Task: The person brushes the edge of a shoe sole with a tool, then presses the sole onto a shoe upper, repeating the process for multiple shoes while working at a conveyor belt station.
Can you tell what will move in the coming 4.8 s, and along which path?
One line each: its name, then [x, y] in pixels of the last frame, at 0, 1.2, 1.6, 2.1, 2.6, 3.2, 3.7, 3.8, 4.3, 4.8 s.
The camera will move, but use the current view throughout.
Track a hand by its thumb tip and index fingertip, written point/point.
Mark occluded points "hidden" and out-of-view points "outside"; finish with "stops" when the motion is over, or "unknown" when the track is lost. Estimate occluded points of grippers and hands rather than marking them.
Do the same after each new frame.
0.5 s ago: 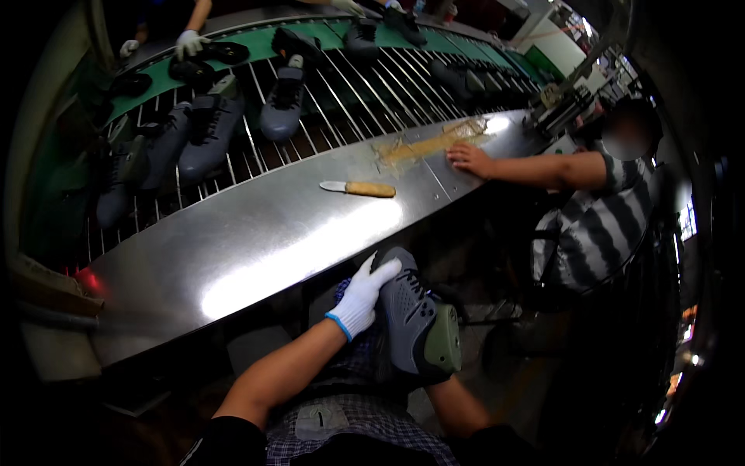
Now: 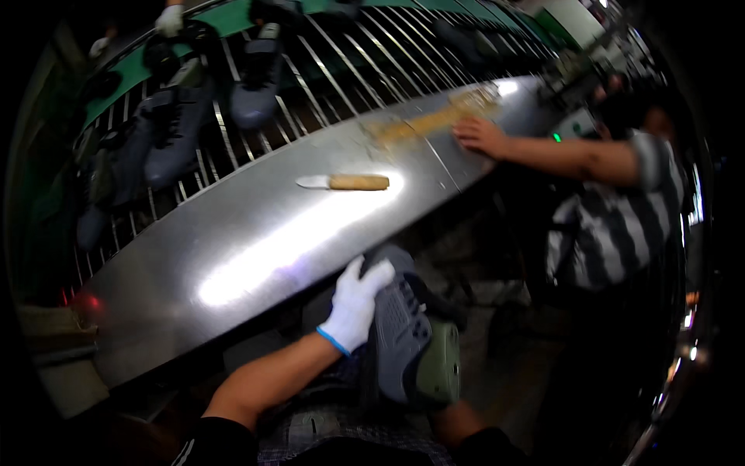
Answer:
grey shoe with black sole on a green last: [406, 329] [373, 325] [270, 370] [267, 360] [257, 380] [270, 394] [248, 388] [253, 382] [252, 327] [284, 285]
left hand: [383, 266]/[382, 257] [342, 301]/[366, 255] [199, 278]/[235, 292] [216, 273]/[250, 278] [224, 390]/[201, 298] [227, 381]/[213, 335] [167, 340]/[222, 318] [177, 332]/[223, 312] [178, 292]/[228, 282] [173, 312]/[183, 289]
right hand: [423, 324]/[399, 315] [402, 298]/[366, 286] [295, 354]/[270, 317] [294, 346]/[272, 317] [293, 363]/[266, 322] [298, 357]/[268, 333] [286, 340]/[245, 352] [288, 339]/[254, 350] [287, 320]/[250, 331] [320, 280]/[295, 278]

